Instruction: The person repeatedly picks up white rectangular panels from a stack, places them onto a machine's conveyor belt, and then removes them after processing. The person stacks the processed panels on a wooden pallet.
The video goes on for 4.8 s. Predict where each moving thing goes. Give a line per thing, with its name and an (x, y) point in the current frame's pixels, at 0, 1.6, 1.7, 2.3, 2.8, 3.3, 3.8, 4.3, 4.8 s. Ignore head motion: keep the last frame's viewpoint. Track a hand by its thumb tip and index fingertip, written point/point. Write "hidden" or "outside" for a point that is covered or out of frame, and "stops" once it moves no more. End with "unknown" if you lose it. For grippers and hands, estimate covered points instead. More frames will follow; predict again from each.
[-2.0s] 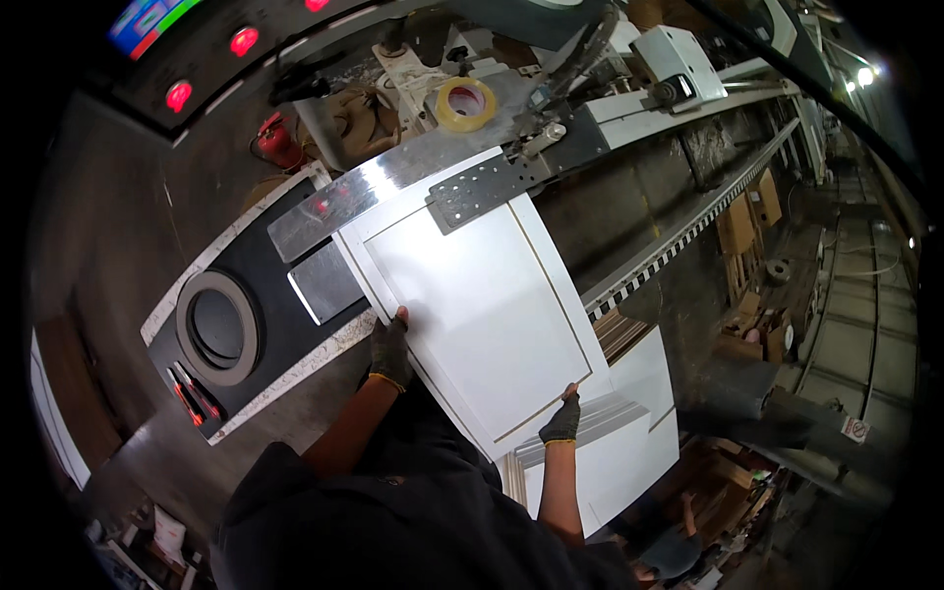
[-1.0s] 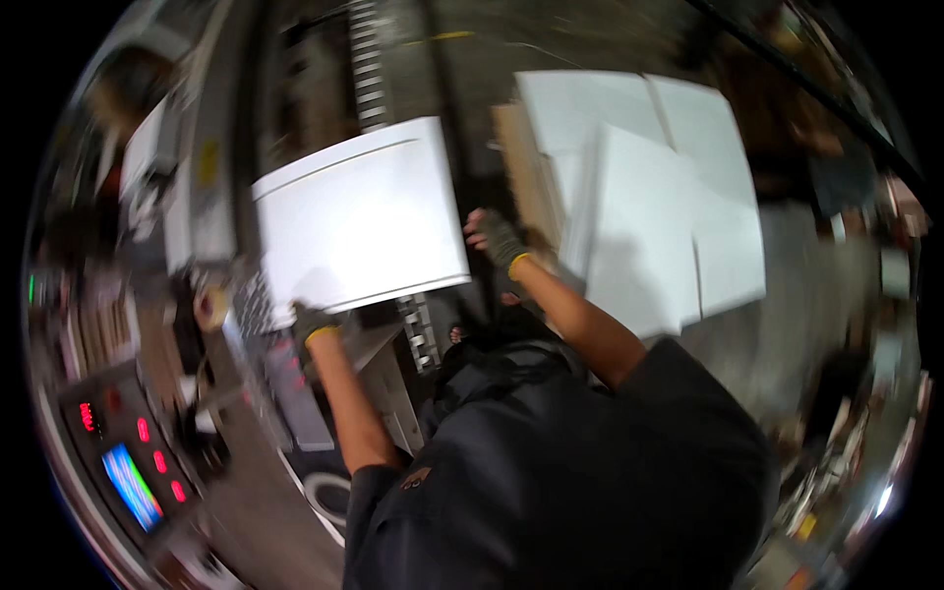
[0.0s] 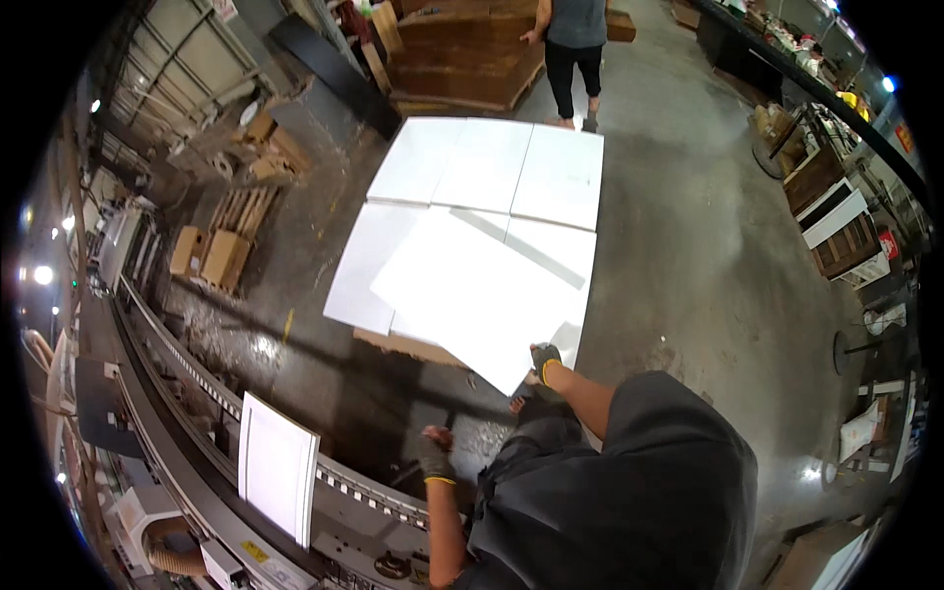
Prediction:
white grooved door panel: (479, 295) (410, 244) (406, 250) (437, 500) (436, 567) (430, 568) (389, 565) (355, 584) (306, 571)
left hand: (434, 428)/(435, 438) (440, 434)/(457, 400) (437, 446)/(446, 415) (465, 561)/(455, 540) (470, 585)/(470, 570) (472, 585)/(480, 575) (447, 573)/(452, 567) (430, 579)/(432, 565) (389, 558)/(395, 546)
right hand: (526, 347)/(529, 351) (466, 146)/(460, 128) (472, 146)/(466, 127) (455, 361)/(470, 370) (428, 444)/(446, 444) (426, 461)/(446, 457) (397, 450)/(414, 445) (390, 453)/(404, 443) (410, 422)/(416, 425)

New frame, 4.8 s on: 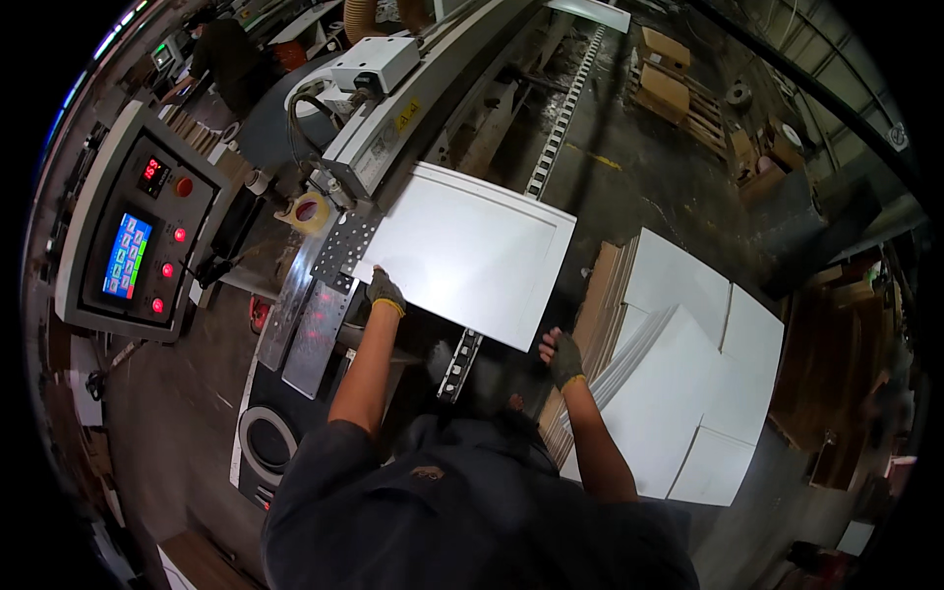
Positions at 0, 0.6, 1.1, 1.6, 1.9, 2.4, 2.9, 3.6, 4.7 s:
white grooved door panel: (469, 251) (678, 224) stops
white grooved door panel: (656, 401) (656, 401) (661, 400) (655, 409) (660, 413) (688, 424) (710, 437) (533, 375) (397, 332)
left hand: (382, 263)/(396, 272) (416, 257)/(423, 269) (391, 312)/(391, 317) (547, 389)/(544, 390) (580, 422)/(575, 410) (645, 411)/(636, 412) (572, 381)/(578, 398) (401, 375)/(428, 369) (357, 363)/(373, 369)
right hand: (562, 332)/(554, 333) (615, 446)/(598, 449) (604, 446)/(597, 441) (598, 454)/(588, 446) (585, 464)/(588, 457) (650, 476)/(664, 458) (788, 479)/(803, 468) (693, 410)/(680, 409) (546, 355)/(542, 361)

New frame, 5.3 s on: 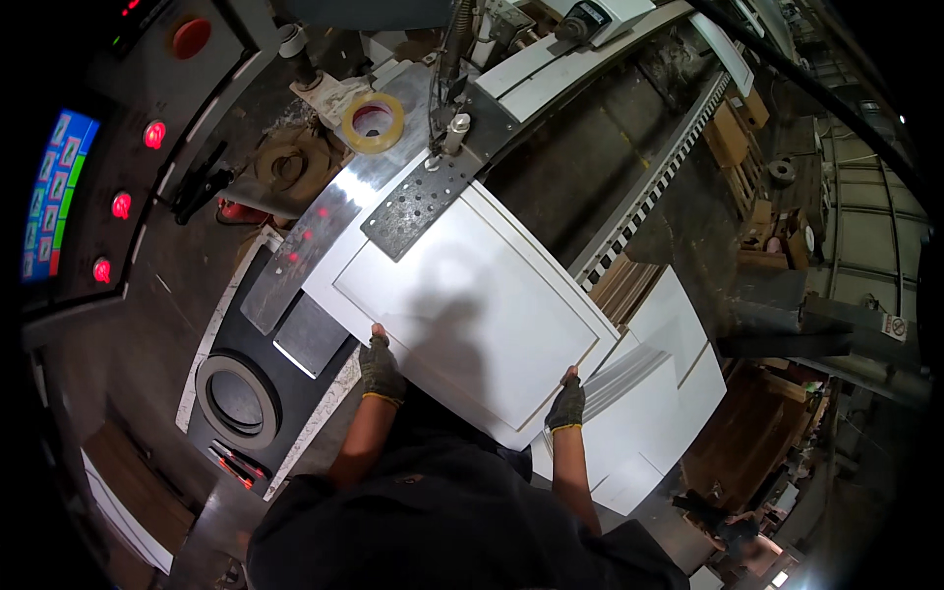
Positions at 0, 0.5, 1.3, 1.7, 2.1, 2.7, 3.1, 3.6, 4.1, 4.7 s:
white grooved door panel: (460, 307) (553, 260) (813, 340) stops
white grooved door panel: (619, 428) (619, 428) (619, 428) (619, 428) (612, 433) (609, 445) (645, 471) (671, 481) (660, 493) (610, 440)
left hand: (376, 323)/(384, 328) (412, 266)/(422, 271) (505, 224)/(507, 231) (510, 367)/(497, 336) (501, 362)/(487, 335) (545, 438)/(542, 419) (562, 443)/(557, 446) (644, 455)/(640, 454) (551, 407)/(565, 416) (458, 415)/(514, 404)
right hand: (574, 367)/(562, 372) (605, 318)/(590, 327) (535, 430)/(531, 435) (547, 456)/(532, 452) (558, 446)/(539, 436) (546, 445)/(535, 439) (553, 495)/(574, 484) (657, 493)/(669, 489) (696, 564)/(700, 557) (651, 485)/(635, 491)

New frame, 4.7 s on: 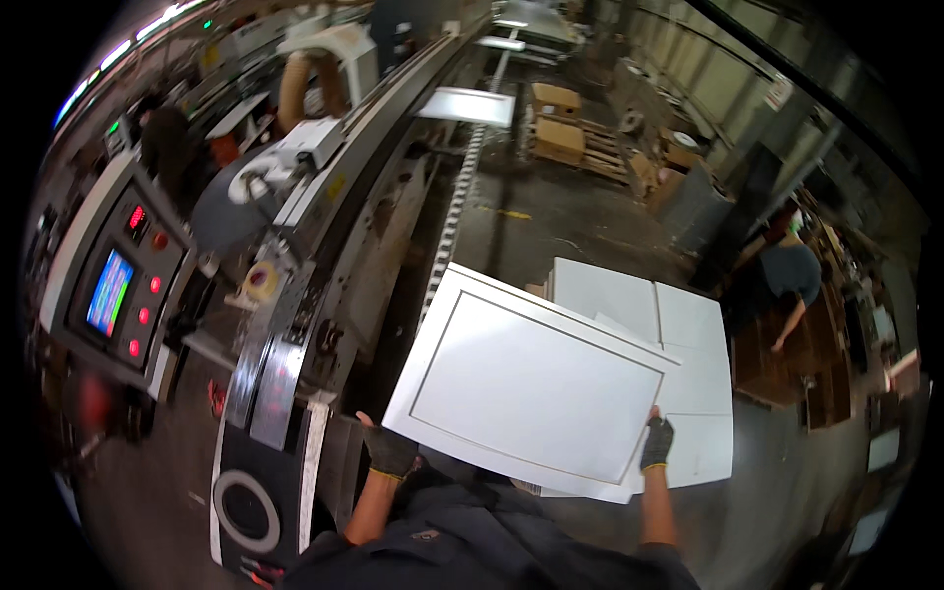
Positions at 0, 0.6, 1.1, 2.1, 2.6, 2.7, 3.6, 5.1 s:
white grooved door panel: (531, 383) (406, 391) (381, 390) (394, 350) (422, 300) (423, 287) (459, 122) (459, 122)
white grooved door panel: (602, 409) (602, 409) (602, 409) (602, 409) (602, 409) (602, 409) (598, 406) (684, 388)
left hand: (359, 410)/(407, 392) (308, 422)/(325, 409) (306, 415)/(323, 420) (315, 365)/(331, 368) (333, 308)/(350, 305) (335, 296)/(352, 296) (395, 406)/(392, 409) (500, 392)/(512, 414)
right hand: (657, 409)/(649, 429) (522, 392)/(517, 405) (482, 381)/(483, 399) (481, 329)/(483, 347) (518, 363)/(514, 368) (519, 398)/(516, 405) (557, 461)/(549, 462) (703, 400)/(720, 392)

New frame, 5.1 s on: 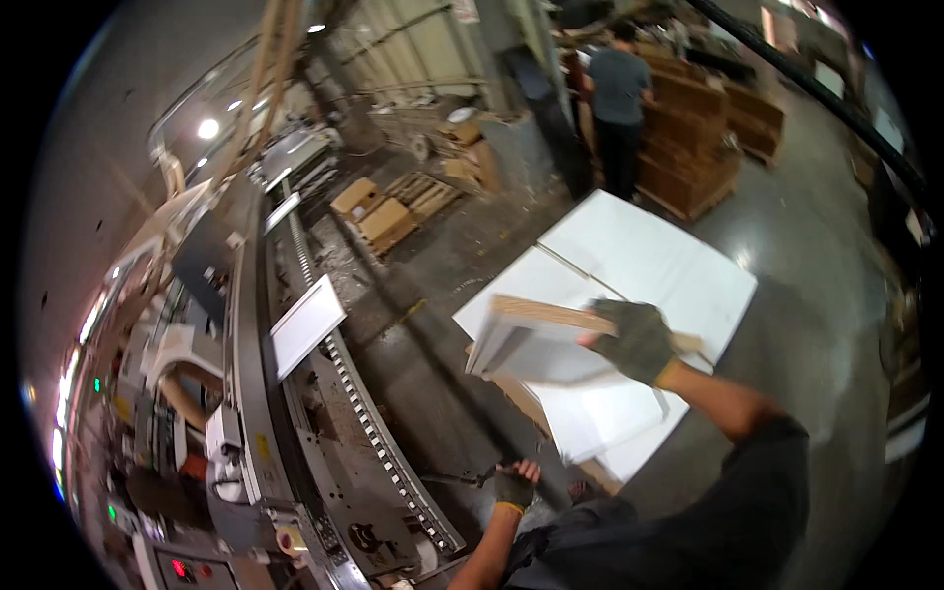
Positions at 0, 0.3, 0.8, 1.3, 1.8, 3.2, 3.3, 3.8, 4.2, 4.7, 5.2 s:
white grooved door panel: (575, 342) (551, 390) (466, 457) (417, 541) (414, 541) (372, 466) (368, 466) (285, 329) stops
white grooved door panel: (597, 413) (597, 413) (597, 413) (597, 413) (597, 413) (597, 413) (597, 413) (597, 413) (586, 376) (572, 384) (569, 395)
left hand: (495, 462)/(517, 468) (481, 479)/(513, 453) (403, 559)/(414, 527) outside outside/(426, 588) (360, 528)/(372, 524) (357, 525)/(368, 522) (425, 519)/(423, 516) (449, 528)/(424, 523) (449, 527)/(415, 528) (554, 477)/(571, 484)
right hand: (588, 343)/(596, 318) (652, 341)/(661, 307) (581, 363)/(587, 379) (480, 456)/(493, 465) (471, 464)/(479, 471) (444, 439)/(453, 437) (453, 444)/(460, 441) (585, 489)/(586, 493) (607, 431)/(608, 442) (616, 437)/(613, 445) (595, 470)/(583, 478)

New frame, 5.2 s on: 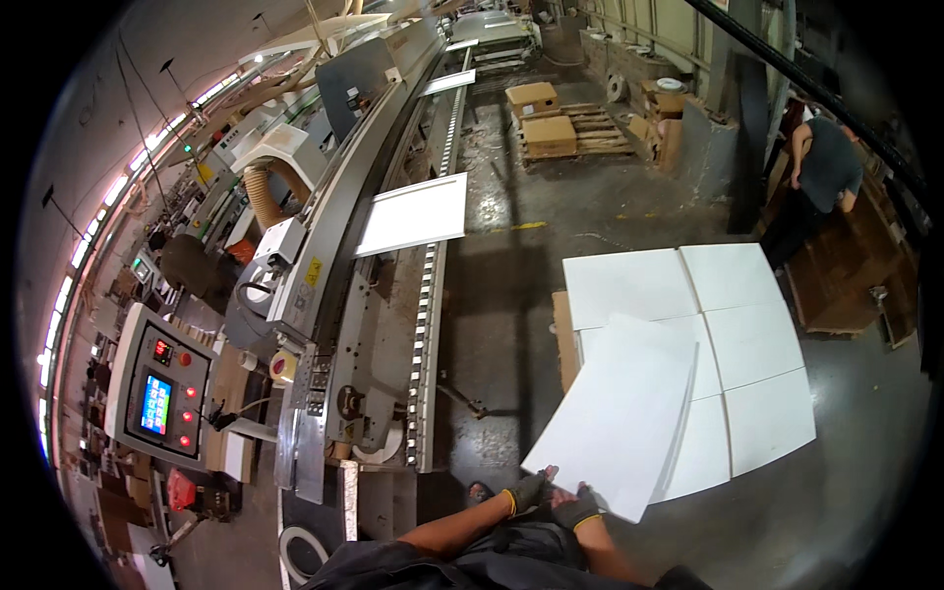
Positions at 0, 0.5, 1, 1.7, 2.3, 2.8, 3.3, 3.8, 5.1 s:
white grooved door panel: (617, 413) (610, 420) (638, 355) (557, 406) (409, 436) (404, 429) (402, 432) (409, 411) (408, 292)
left hand: (547, 470)/(555, 485) (558, 460)/(567, 467) (560, 406)/(568, 407) (379, 472)/(413, 455) (350, 472)/(366, 467) (339, 466)/(358, 467) (344, 468)/(362, 472) (346, 446)/(360, 453) (404, 459)/(414, 468)
right hand: (581, 486)/(567, 485) (590, 498)/(599, 462) (680, 349)/(690, 319) (672, 371)/(679, 392) (493, 426)/(508, 443) (495, 416)/(510, 428) (498, 417)/(515, 427) (504, 391)/(510, 402) (580, 495)/(577, 498)

